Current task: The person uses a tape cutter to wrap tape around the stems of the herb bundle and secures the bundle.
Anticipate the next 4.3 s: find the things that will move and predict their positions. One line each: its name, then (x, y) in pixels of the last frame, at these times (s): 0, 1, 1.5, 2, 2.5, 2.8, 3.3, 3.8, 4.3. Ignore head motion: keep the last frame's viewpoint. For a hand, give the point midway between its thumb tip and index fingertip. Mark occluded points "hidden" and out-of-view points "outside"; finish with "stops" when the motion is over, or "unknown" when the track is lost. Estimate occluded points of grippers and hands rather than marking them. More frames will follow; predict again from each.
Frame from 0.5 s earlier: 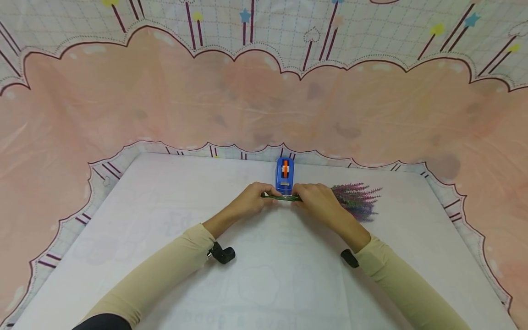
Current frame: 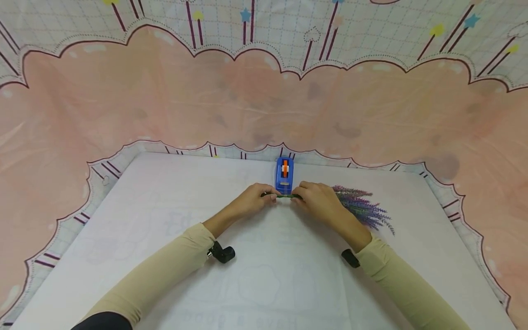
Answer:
purple lavender bundle: (342, 200) (341, 195) (338, 187) (336, 188) (334, 190) (336, 189) (338, 190) stops
left hand: (272, 197) (272, 196) (271, 192) (271, 192) (271, 192) (270, 190) stops
right hand: (287, 199) (287, 197) (288, 193) (287, 191) (286, 192) (287, 188) stops

